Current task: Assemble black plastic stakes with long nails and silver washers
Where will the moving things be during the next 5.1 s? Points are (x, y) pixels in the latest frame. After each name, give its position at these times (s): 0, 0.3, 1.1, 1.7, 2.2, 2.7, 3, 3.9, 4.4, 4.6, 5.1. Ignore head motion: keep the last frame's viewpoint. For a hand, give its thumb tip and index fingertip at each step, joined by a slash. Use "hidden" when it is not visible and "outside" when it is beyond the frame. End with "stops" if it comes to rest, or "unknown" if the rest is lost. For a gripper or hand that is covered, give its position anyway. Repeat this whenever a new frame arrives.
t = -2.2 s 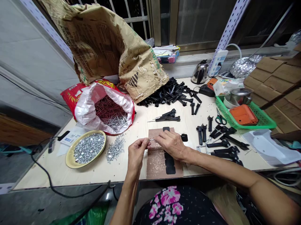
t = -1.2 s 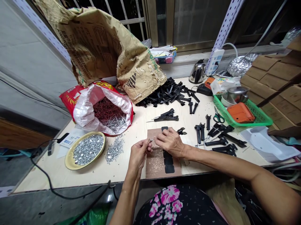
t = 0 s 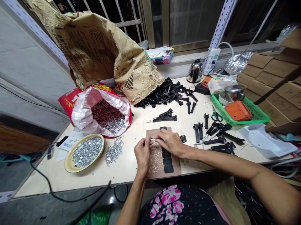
black plastic stake with nail: (181, 139) (178, 136) (178, 140) (176, 137) (179, 137) (179, 141) (179, 143) (180, 151) hidden hidden hidden
black plastic stake with nail: hidden hidden hidden hidden hidden hidden hidden hidden (164, 119) (158, 121) (157, 117)
left hand: (151, 137)/(152, 141) (148, 136)/(149, 139) (150, 137)/(151, 140) (150, 136)/(154, 134) (153, 145)/(152, 135) (153, 145)/(151, 135) (153, 145)/(151, 135) (154, 144)/(151, 135) (151, 145)/(150, 136) (131, 147)/(131, 142) (120, 139)/(122, 139)
right hand: (157, 139)/(157, 140) (156, 138)/(156, 140) (155, 139)/(156, 140) (164, 136)/(164, 136) (171, 141)/(172, 145) (171, 137)/(171, 141) (170, 145)/(173, 149) (169, 154)/(171, 157) (161, 124)/(162, 124) (150, 124)/(152, 124) (150, 120)/(147, 120)

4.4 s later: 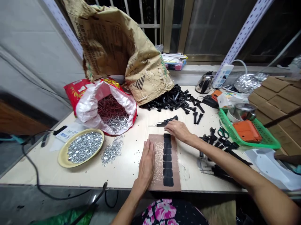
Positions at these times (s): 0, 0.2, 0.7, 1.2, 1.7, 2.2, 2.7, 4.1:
black plastic stake with nail: (170, 125) (163, 126) (163, 122) (160, 133) (158, 136) (157, 138) (158, 139) (176, 141)
left hand: (154, 151)/(153, 141) (133, 150)/(133, 144) (122, 138)/(123, 138) (124, 138)/(125, 137) (128, 136)/(130, 136) (133, 134)/(134, 136) (136, 135)/(135, 135) (147, 137)/(147, 137)
right hand: (167, 130)/(168, 130) (155, 128)/(156, 128) (155, 124)/(153, 123) (149, 133)/(146, 132) (152, 136)/(149, 135) (144, 138)/(140, 135) (144, 138)/(141, 135) (153, 139)/(153, 140)

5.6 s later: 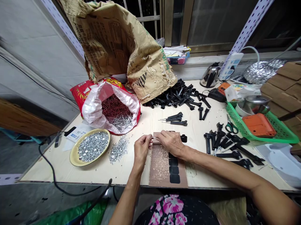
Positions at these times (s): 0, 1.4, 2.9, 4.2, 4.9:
black plastic stake with nail: (181, 138) (180, 140) (166, 141) (183, 143) (181, 137)
left hand: (153, 135)/(153, 141) (150, 132)/(151, 139) (143, 137)/(143, 138) (151, 136)/(152, 136) (152, 135)/(154, 137)
right hand: (158, 138)/(159, 137) (157, 137)/(159, 138) (151, 139)/(149, 137) (158, 138)/(157, 138) (158, 137)/(158, 139)

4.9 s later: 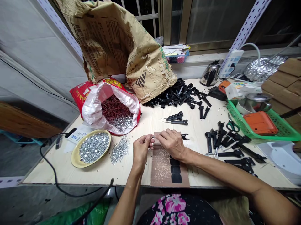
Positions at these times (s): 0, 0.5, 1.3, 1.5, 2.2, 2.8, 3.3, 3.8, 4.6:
black plastic stake with nail: (182, 136) (182, 140) (184, 144) (184, 144) (191, 142) (194, 141) (196, 133) (192, 148) hidden
left hand: (153, 135)/(154, 137) (155, 135)/(155, 138) (155, 136)/(156, 141) (158, 136)/(158, 142) (163, 137)/(161, 144) (157, 139)/(157, 134) (163, 149)/(163, 138) (164, 148)/(163, 138) (141, 150)/(143, 145)
right hand: (159, 138)/(159, 139) (160, 138)/(159, 137) (161, 138)/(161, 141) (161, 141)/(161, 140) (168, 139)/(167, 141) (180, 137)/(178, 137) (183, 146)/(183, 151) (182, 152)/(183, 155) (168, 123)/(169, 123)

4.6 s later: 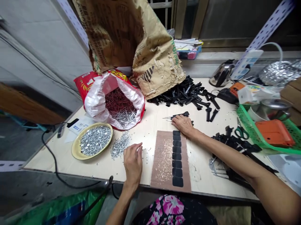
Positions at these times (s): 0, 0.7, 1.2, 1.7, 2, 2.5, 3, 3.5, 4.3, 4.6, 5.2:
black plastic stake with nail: (182, 122) (175, 135) (175, 141) (186, 143) (187, 144) (188, 146) (179, 147) (196, 141) (199, 137) (196, 151) hidden
left hand: (143, 148)/(145, 143) (145, 144)/(145, 144) (148, 141)/(148, 140) (149, 141)/(149, 139) (151, 141)/(151, 139) (153, 141)/(154, 140) (155, 141)/(155, 140) (163, 144)/(162, 136) (166, 150)/(165, 138) unknown
right hand: (173, 122)/(174, 123) (164, 134)/(160, 132) (157, 142)/(155, 140) (159, 142)/(157, 141) (160, 142)/(161, 143) (161, 142)/(162, 142) (162, 143)/(162, 143) (180, 138)/(178, 137) (186, 145)/(186, 151) (184, 154)/(185, 157) (173, 117)/(172, 118)

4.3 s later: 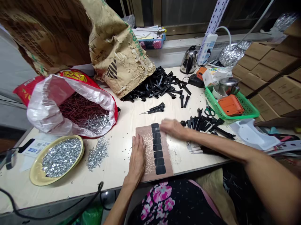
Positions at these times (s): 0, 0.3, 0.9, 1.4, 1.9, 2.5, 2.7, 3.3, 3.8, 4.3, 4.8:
black plastic stake with nail: (173, 127) (172, 141) hidden hidden hidden hidden hidden hidden hidden hidden hidden
black plastic stake with nail: (155, 111) (155, 111) (155, 111) (155, 115) (154, 119) (153, 121) stops
black plastic stake: hidden hidden hidden hidden hidden hidden hidden (163, 117) (164, 115) (167, 102) (154, 109)
right hand: (162, 138)/(164, 143) (162, 147)/(164, 149) (148, 113)/(148, 114) (152, 114)/(150, 116) (148, 116)/(150, 117) (153, 117)/(152, 118) (150, 114)/(150, 113) (158, 88)/(157, 88) (153, 117)/(153, 118) (162, 102)/(161, 103) (146, 107)/(145, 108)

